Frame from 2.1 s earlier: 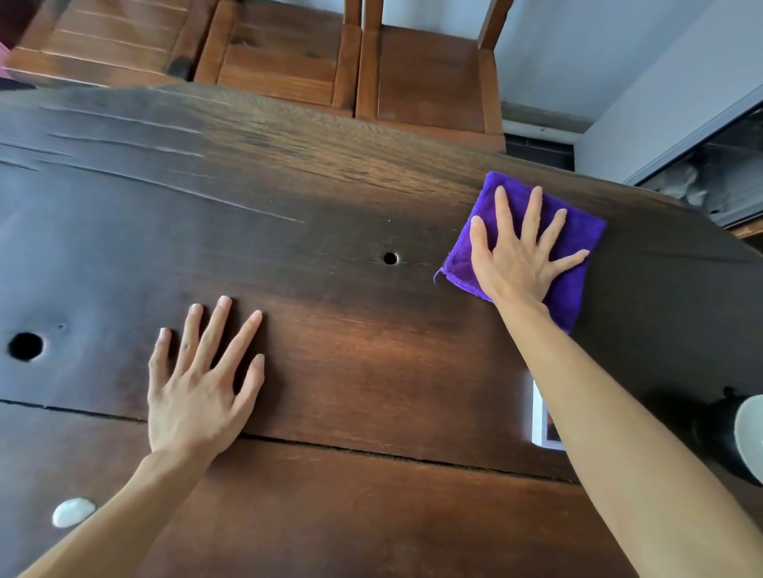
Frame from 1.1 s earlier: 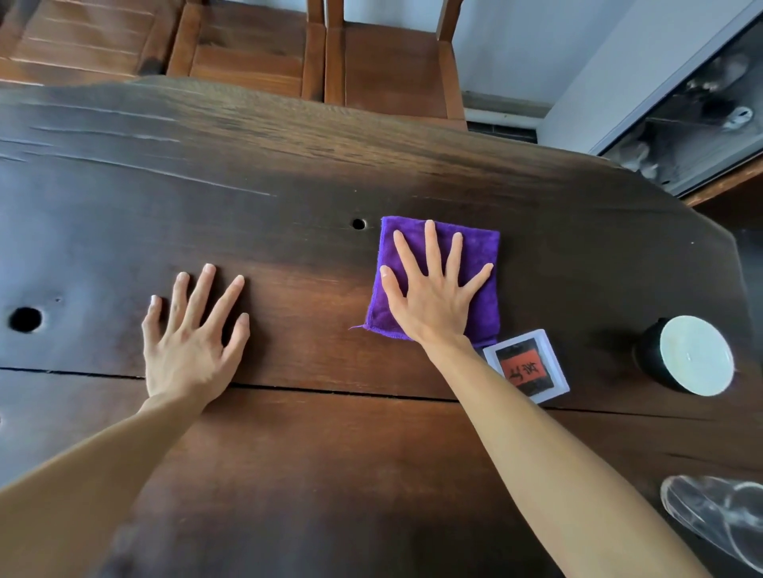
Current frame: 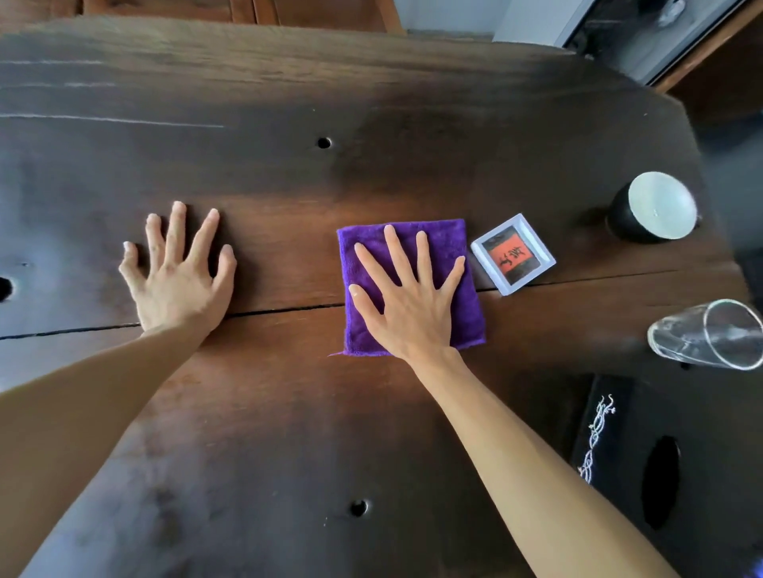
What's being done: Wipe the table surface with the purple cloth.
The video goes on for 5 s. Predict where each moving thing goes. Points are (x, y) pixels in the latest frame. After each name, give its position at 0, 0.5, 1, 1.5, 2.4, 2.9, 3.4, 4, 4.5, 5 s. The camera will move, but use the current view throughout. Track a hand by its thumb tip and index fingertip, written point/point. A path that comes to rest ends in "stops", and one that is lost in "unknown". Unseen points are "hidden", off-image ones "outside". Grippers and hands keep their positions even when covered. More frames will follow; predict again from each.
purple cloth: (409, 287) (428, 465) outside (378, 482) (326, 71) (315, 63) (294, 166) (286, 428) hidden hidden
left hand: (220, 250)/(208, 216) (221, 250)/(210, 217) (225, 256)/(211, 221) (224, 256)/(212, 220) (225, 260)/(214, 222) (226, 259)/(215, 223) (218, 249)/(209, 213) outside/(3, 274) unknown
right hand: (357, 288)/(365, 245) (367, 468)/(376, 412) outside/(386, 571) (313, 500)/(315, 436) (276, 55)/(279, 27) (260, 43)/(270, 16) (238, 156)/(237, 123) (222, 433)/(229, 381) unknown

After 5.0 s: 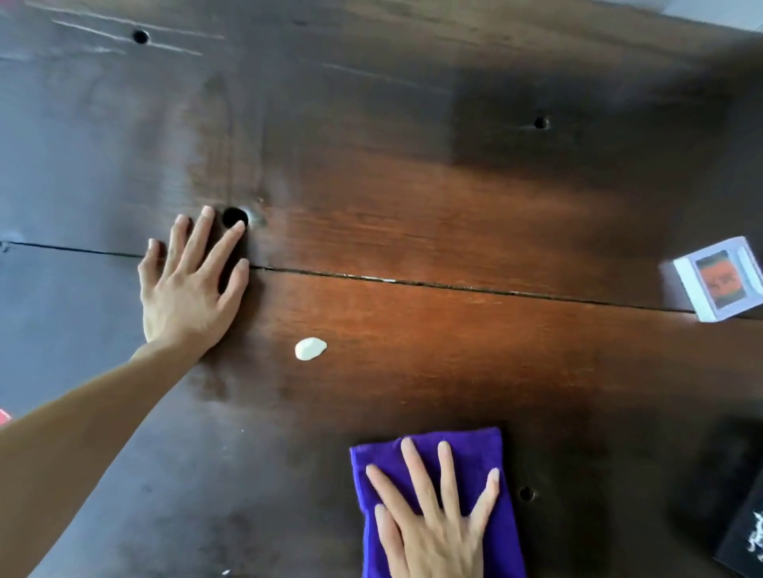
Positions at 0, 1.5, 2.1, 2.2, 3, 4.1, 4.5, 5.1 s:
purple cloth: hidden (350, 91) (308, 324) (304, 374) outside (291, 261) (283, 140) outside

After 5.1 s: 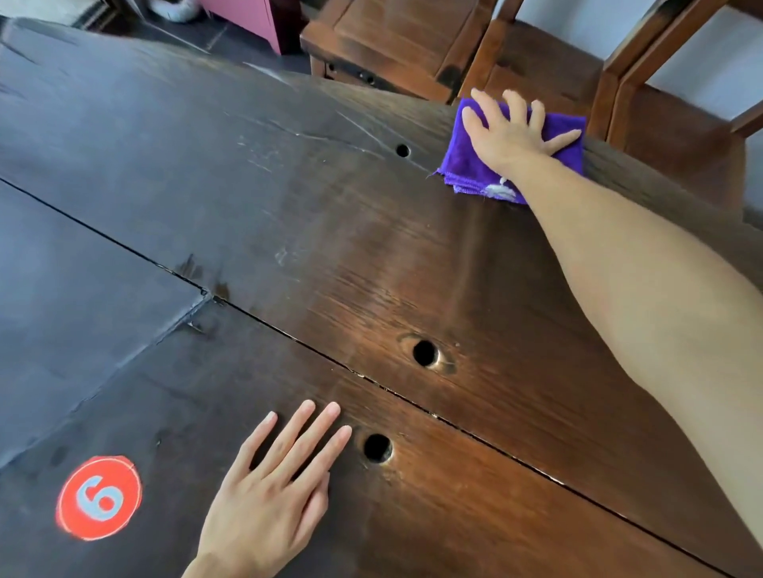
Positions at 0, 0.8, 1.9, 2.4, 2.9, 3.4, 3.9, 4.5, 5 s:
purple cloth: (513, 151) (447, 286) outside outside outside (281, 376) (348, 171) (383, 118) (317, 222)
left hand: (315, 472)/(334, 422) (322, 470)/(341, 420) outside/(73, 499) outside/(90, 497) (10, 482)/(43, 424) (32, 430)/(55, 376) (20, 421)/(39, 369) (29, 411)/(46, 363) (40, 418)/(58, 365)
right hand: (471, 108)/(479, 92) (391, 262)/(413, 224) outside outside outside (221, 347)/(229, 300) (303, 137)/(316, 105) (336, 89)/(349, 65) (261, 203)/(277, 169)

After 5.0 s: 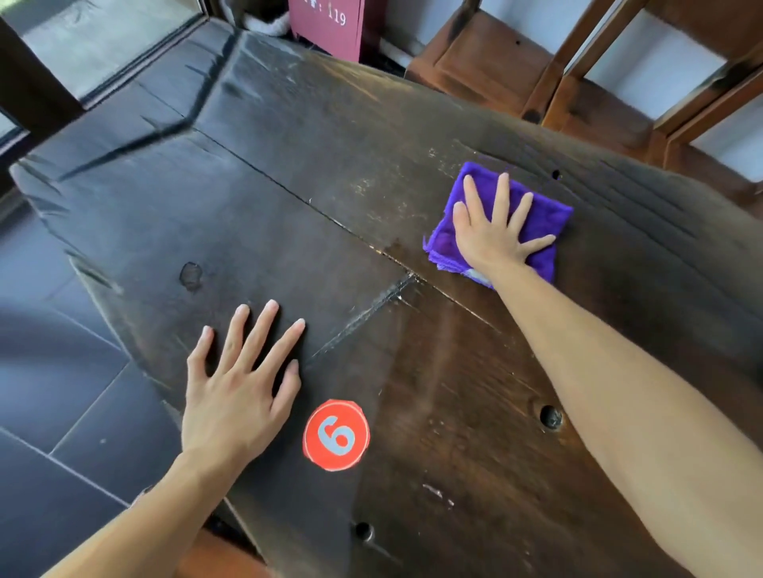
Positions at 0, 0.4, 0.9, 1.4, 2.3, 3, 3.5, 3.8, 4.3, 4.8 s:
purple cloth: (501, 226) (399, 362) outside (338, 347) (478, 136) (315, 124) (264, 298) (289, 480) (223, 341) (231, 98)
left hand: (287, 366)/(291, 323) (283, 363)/(292, 324) (120, 356)/(138, 328) (196, 272)/(192, 234) (206, 277)/(197, 239) (209, 277)/(201, 238) (121, 241)/(139, 227) (123, 295)/(117, 255) (29, 257)/(67, 262) (61, 210)/(65, 243)
right hand: (457, 206)/(466, 179) (344, 348)/(352, 304) outside/(302, 538) (277, 338)/(273, 293) (442, 115)/(448, 99) (255, 112)/(256, 83) (197, 311)/(186, 269) (224, 502)/(210, 447) (155, 346)/(143, 302) (169, 87)/(160, 65)

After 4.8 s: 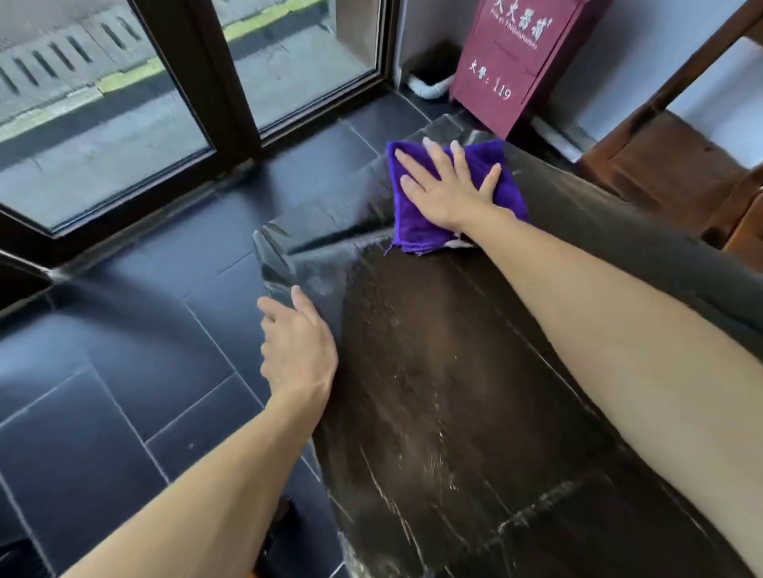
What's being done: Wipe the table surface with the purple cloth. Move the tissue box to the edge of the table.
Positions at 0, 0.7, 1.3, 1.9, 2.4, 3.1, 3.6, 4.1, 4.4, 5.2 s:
purple cloth: (453, 195) (503, 196) (602, 414) outside outside outside outside outside hidden hidden
left hand: (291, 286)/(275, 309) (288, 284)/(272, 308) (292, 332)/(274, 333) outside outside outside outside outside unknown
right hand: (402, 178)/(396, 153) (458, 182)/(459, 156) (550, 391)/(554, 348) outside outside outside outside outside unknown

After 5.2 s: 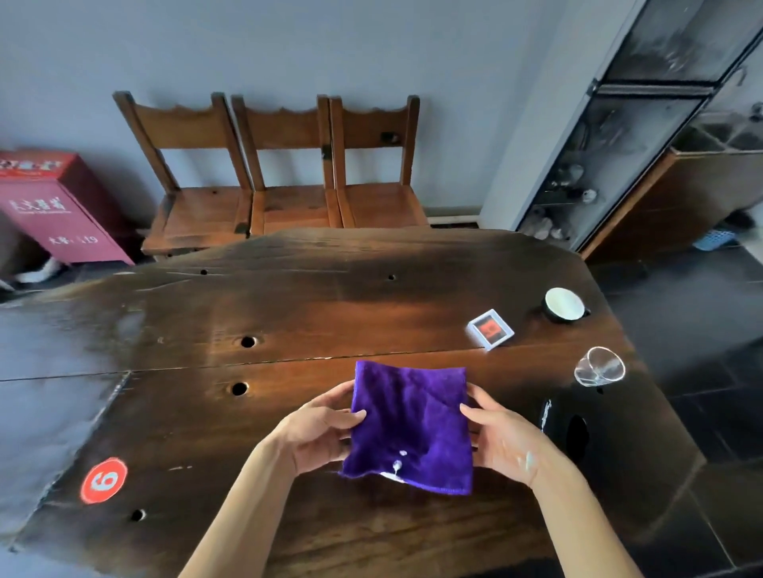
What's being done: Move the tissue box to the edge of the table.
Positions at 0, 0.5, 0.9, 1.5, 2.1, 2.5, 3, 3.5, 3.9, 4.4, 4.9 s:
purple cloth: (410, 425) (474, 314) (464, 264) (444, 249) (440, 255) stops
left hand: (371, 424)/(381, 386) (448, 314)/(448, 290) (444, 263)/(439, 246) (428, 248)/(428, 234) (409, 254)/(409, 251) (451, 301)/(454, 304) (461, 306)/(475, 327) (466, 296)/(482, 317) (463, 304)/(475, 320) (505, 383)/(512, 395) (567, 446)/(542, 469)
right hand: (457, 408)/(449, 386) (507, 297)/(495, 285) (492, 253)/(485, 242) (465, 241)/(463, 233) (477, 246)/(475, 249) (512, 274)/(503, 284) (519, 304)/(506, 316) (528, 307)/(510, 319) (551, 293)/(531, 302) (615, 365)/(587, 369) (626, 423)/(620, 399)

